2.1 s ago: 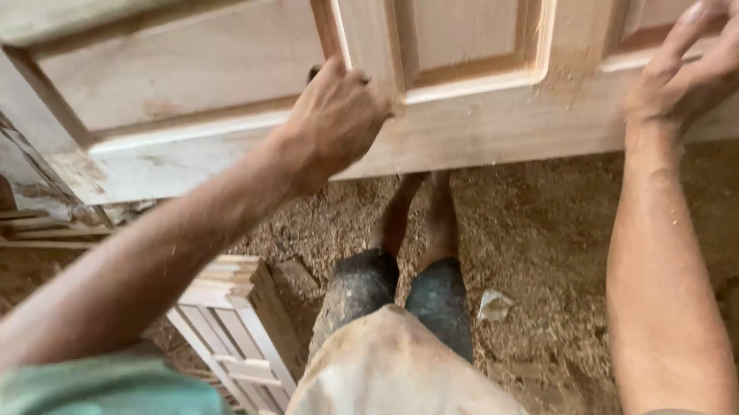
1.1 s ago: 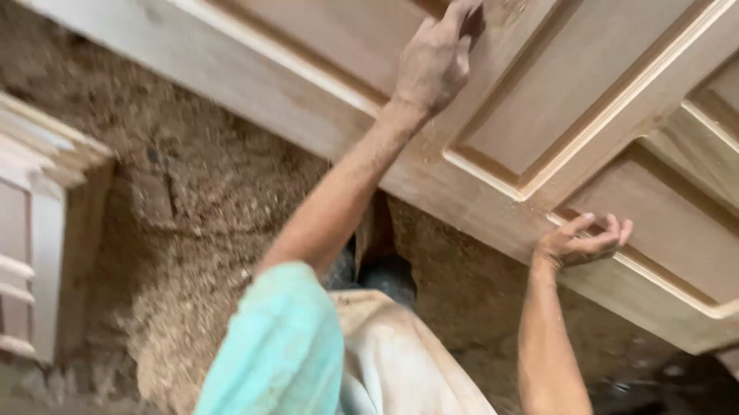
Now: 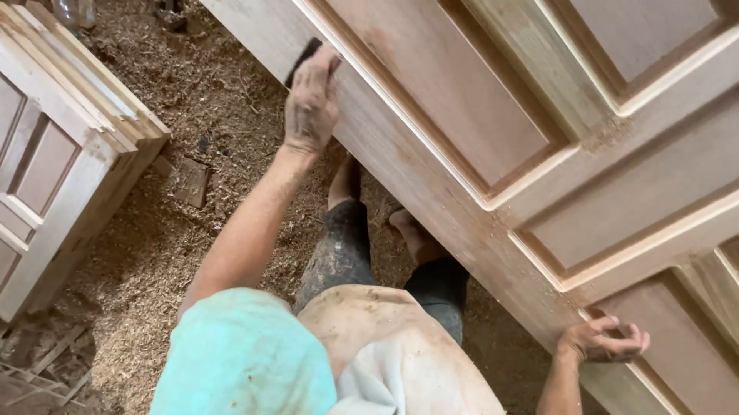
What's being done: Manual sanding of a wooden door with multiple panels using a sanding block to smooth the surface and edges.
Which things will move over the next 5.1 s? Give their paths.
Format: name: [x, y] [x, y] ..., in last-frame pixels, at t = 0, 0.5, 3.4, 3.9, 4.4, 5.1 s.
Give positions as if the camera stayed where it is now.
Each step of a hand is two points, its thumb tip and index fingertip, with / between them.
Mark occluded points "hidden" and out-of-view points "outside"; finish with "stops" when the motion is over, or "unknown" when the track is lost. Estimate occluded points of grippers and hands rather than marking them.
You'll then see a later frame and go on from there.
folded reddish-brown sandpaper: [305, 58] outside [460, 39] outside outside outside
left hand: [338, 70]/[336, 49] outside [423, 51]/[456, 63] outside outside outside
right hand: [624, 323]/[637, 327] [620, 152]/[642, 163] unknown

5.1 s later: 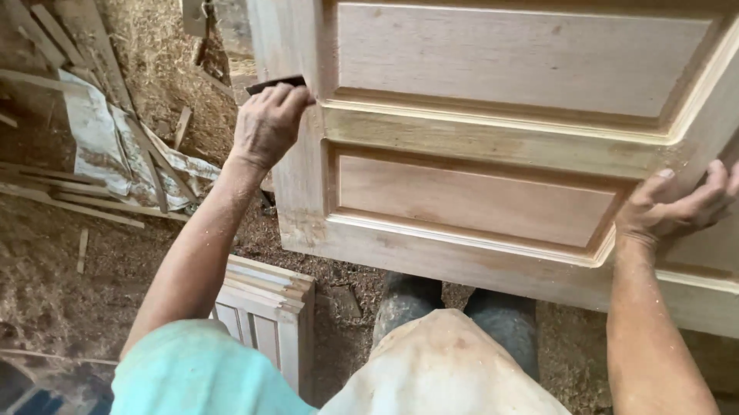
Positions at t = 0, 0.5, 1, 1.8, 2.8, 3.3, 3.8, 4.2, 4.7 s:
folded reddish-brown sandpaper: [277, 85] [352, 138] [434, 196] [364, 127] [365, 57] [366, 51] [397, 42] [430, 32] outside
left hand: [311, 99]/[310, 90] [335, 45]/[354, 51] [426, 183]/[427, 168] [237, 82]/[231, 77] [256, 75]/[241, 73] [251, 73]/[240, 69] [260, 73]/[247, 70] [249, 58]/[233, 54] [283, 40]/[251, 34]
right hand: [674, 173]/[712, 164] [670, 177]/[705, 171] [567, 192]/[582, 160] [349, 114]/[369, 113] [357, 47]/[364, 65] [360, 42]/[363, 52] unknown

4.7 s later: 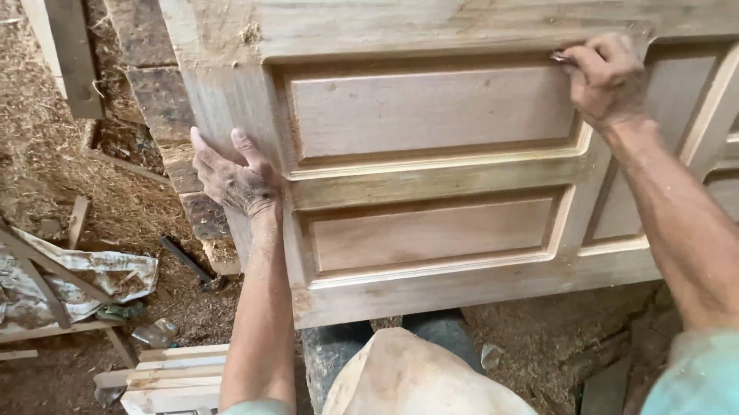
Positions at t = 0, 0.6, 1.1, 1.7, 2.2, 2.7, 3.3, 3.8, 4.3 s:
folded reddish-brown sandpaper: [563, 58] [499, 61] [512, 51] [564, 49] [620, 145] [533, 329] [622, 294] [603, 294] [625, 283]
large five-panel wooden door: [543, 156] [543, 156] [543, 156] [543, 156] [543, 156] [543, 156] [588, 141] [578, 146] [591, 149]
left hand: [234, 130]/[191, 129] [230, 130]/[190, 130] [223, 129]/[184, 130] [232, 129]/[198, 128] [235, 128]/[202, 129] [318, 213]/[317, 223] [475, 293]/[464, 280] [466, 319]/[444, 313] [500, 303]/[482, 292]
right hand: [554, 57]/[545, 55] [492, 58]/[491, 54] [487, 55]/[496, 51] [562, 53]/[570, 50] [607, 140]/[608, 140] [558, 326]/[545, 319] [645, 273]/[630, 284] [621, 268]/[614, 271] [642, 257]/[644, 264]

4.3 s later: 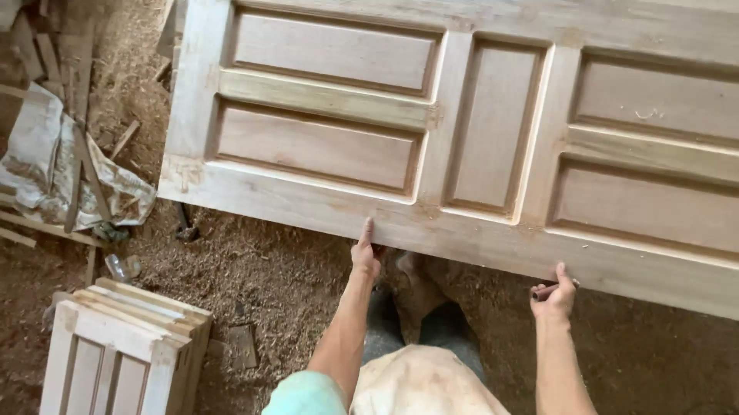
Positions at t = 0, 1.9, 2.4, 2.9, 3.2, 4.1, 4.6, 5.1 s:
folded reddish-brown sandpaper: [544, 292] hidden [545, 177] [516, 63] [512, 89] [580, 178] [601, 101] [622, 9]
large five-panel wooden door: [491, 121] outside [514, 7] [501, 52] [496, 65] [470, 70] stops
right hand: [558, 259]/[565, 274] [543, 289]/[543, 307] [523, 168]/[534, 177] [506, 62]/[521, 62] [503, 93]/[517, 89] [579, 161]/[560, 171] [684, 89]/[643, 99] outside

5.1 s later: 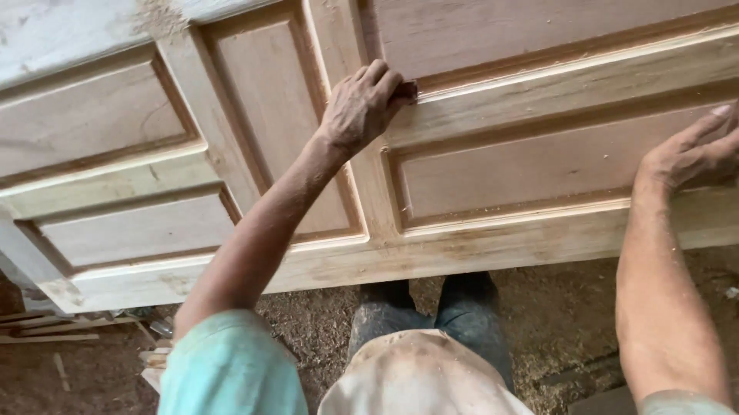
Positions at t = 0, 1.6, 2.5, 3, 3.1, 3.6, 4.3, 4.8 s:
folded reddish-brown sandpaper: [405, 91] hidden hidden [399, 88] [415, 84] hidden hidden [419, 22]
right hand: [727, 111]/outside [719, 107]/outside [715, 114]/outside [721, 109]/outside [726, 108]/outside outside [736, 102]/outside [733, 106]/outside

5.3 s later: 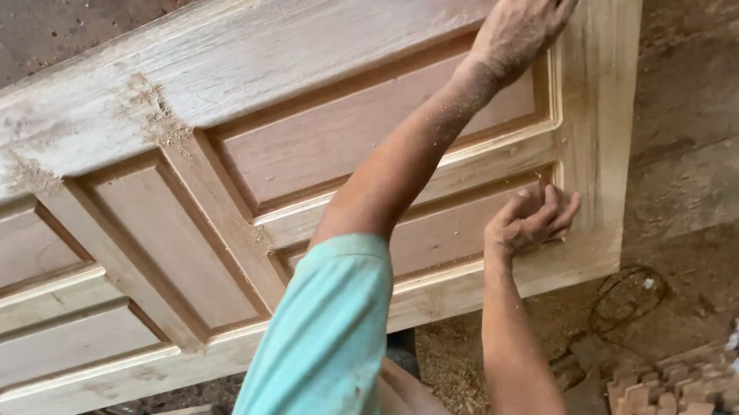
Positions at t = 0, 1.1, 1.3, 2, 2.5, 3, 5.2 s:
folded reddish-brown sandpaper: hidden [458, 45] [408, 84] [262, 198] [484, 201] hidden hidden
right hand: [526, 193]/[547, 188] [530, 188]/[554, 184] [535, 190]/[557, 184] [534, 189]/[551, 179] [615, 145]/[624, 138] [622, 156]/[620, 151] [614, 157]/[612, 151]

